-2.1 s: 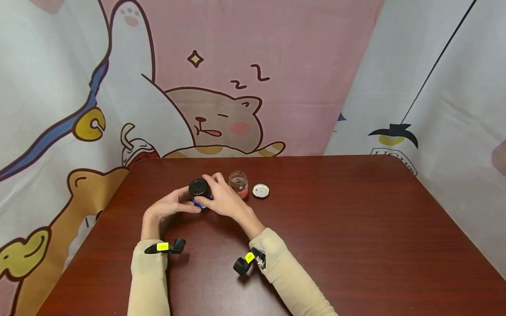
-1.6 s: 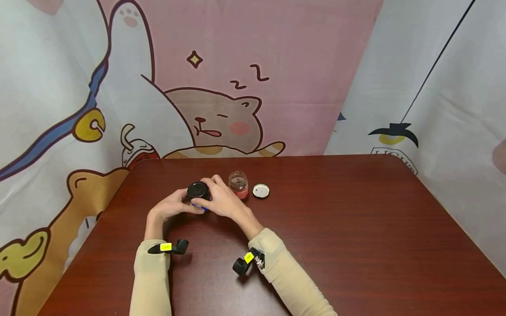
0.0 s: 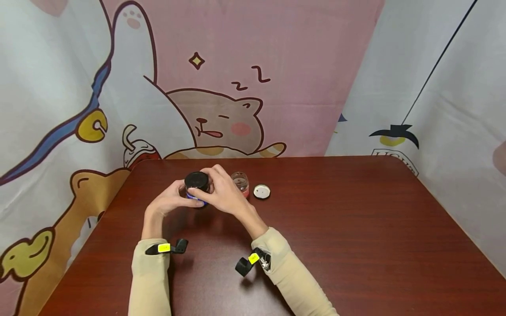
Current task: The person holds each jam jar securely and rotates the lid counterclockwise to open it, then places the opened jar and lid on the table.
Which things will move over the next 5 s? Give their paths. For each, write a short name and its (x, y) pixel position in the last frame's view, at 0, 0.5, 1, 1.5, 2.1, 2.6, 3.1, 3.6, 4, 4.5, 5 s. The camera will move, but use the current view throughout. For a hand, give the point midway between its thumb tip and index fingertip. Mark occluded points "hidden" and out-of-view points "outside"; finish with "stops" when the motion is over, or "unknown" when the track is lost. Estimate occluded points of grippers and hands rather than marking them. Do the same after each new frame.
glass jam jar with blue label: (198, 193) (201, 190) (204, 187) (211, 186) (219, 186) (230, 188) (238, 190) (248, 193) (256, 196) (267, 201) (269, 201)
black jar lid with white inside: (197, 180) (200, 177) (204, 174) (211, 172) (219, 172) (230, 174) (239, 175) (249, 178) (258, 182) (269, 186) (272, 188)
left hand: (210, 195) (213, 193) (216, 191) (223, 190) (232, 190) (242, 191) (251, 193) (262, 195) (270, 200) (280, 205) (281, 205)
right hand: (200, 184) (203, 182) (207, 179) (214, 177) (223, 176) (234, 179) (242, 181) (253, 184) (262, 187) (273, 192) (276, 192)

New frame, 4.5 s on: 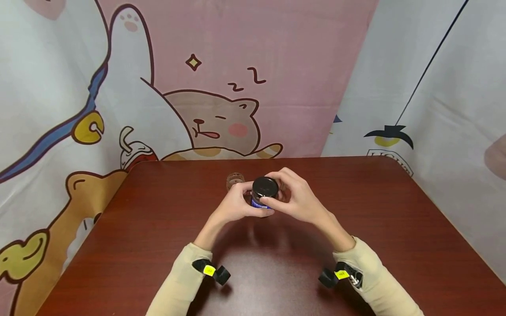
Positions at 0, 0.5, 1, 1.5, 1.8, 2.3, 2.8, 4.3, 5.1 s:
glass jam jar with blue label: (263, 200) (266, 201) (266, 198) (267, 199) (267, 198) (268, 198) (269, 200) (271, 216) (268, 226)
black jar lid with white inside: (265, 186) (268, 188) (272, 187) (275, 188) (277, 188) (278, 188) (279, 190) (278, 200) (273, 207)
left hand: (276, 204) (277, 204) (278, 203) (279, 202) (279, 201) (282, 202) (283, 205) (283, 222) (279, 221)
right hand: (269, 191) (272, 191) (274, 189) (276, 189) (277, 188) (277, 187) (276, 188) (273, 203) (268, 211)

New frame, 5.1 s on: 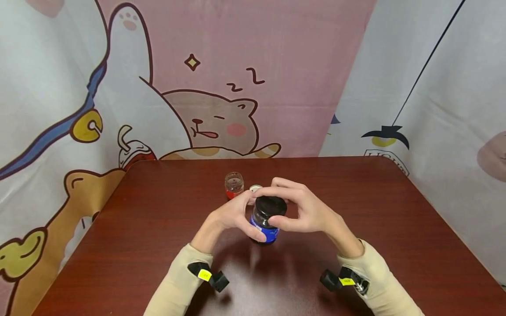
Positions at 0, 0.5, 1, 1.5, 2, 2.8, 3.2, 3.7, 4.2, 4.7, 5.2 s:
glass jam jar with blue label: (266, 225) (265, 228) (267, 209) (268, 196) (264, 192) (266, 194) (268, 198) (269, 203) (267, 212) (268, 204) (264, 195)
black jar lid with white inside: (270, 206) (269, 209) (271, 191) (274, 182) (274, 182) (277, 185) (277, 187) (277, 192) (275, 197) (275, 191) (274, 185)
left hand: (277, 220) (276, 224) (281, 211) (282, 201) (277, 197) (277, 198) (280, 202) (281, 210) (281, 217) (280, 210) (277, 201)
right hand: (266, 210) (265, 210) (274, 187) (278, 180) (277, 181) (278, 186) (277, 190) (275, 195) (273, 202) (273, 193) (277, 184)

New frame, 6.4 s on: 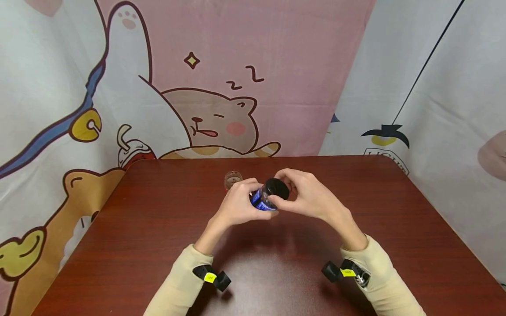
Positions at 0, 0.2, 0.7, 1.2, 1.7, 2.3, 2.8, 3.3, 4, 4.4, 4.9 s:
glass jam jar with blue label: (266, 197) (265, 198) (266, 201) (266, 201) (264, 195) (262, 193) (260, 194) (259, 196) (255, 196) stops
black jar lid with white inside: (277, 189) (276, 189) (277, 190) (277, 186) (279, 179) (280, 176) (282, 177) (283, 180) (281, 187) (280, 194) (279, 201)
left hand: (279, 204) (279, 206) (279, 209) (278, 207) (277, 202) (273, 199) (272, 200) (270, 203) (265, 204) stops
right hand: (278, 192) (278, 193) (278, 193) (280, 189) (282, 181) (285, 179) (286, 179) (287, 185) (286, 190) (285, 197) (284, 204)

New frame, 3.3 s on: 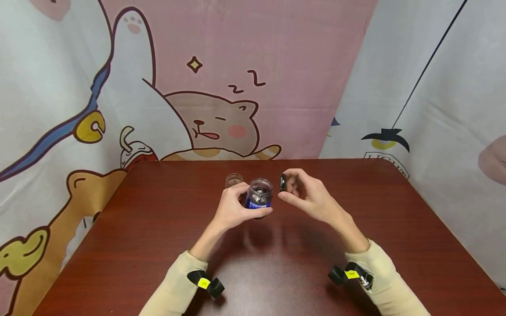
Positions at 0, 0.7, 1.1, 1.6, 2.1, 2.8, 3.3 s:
black jar lid with white inside: (283, 183) (281, 189) (281, 196) (280, 203) (280, 210) stops
right hand: (288, 187) (286, 193) (285, 199) (284, 206) (285, 212) (286, 211) (290, 213)

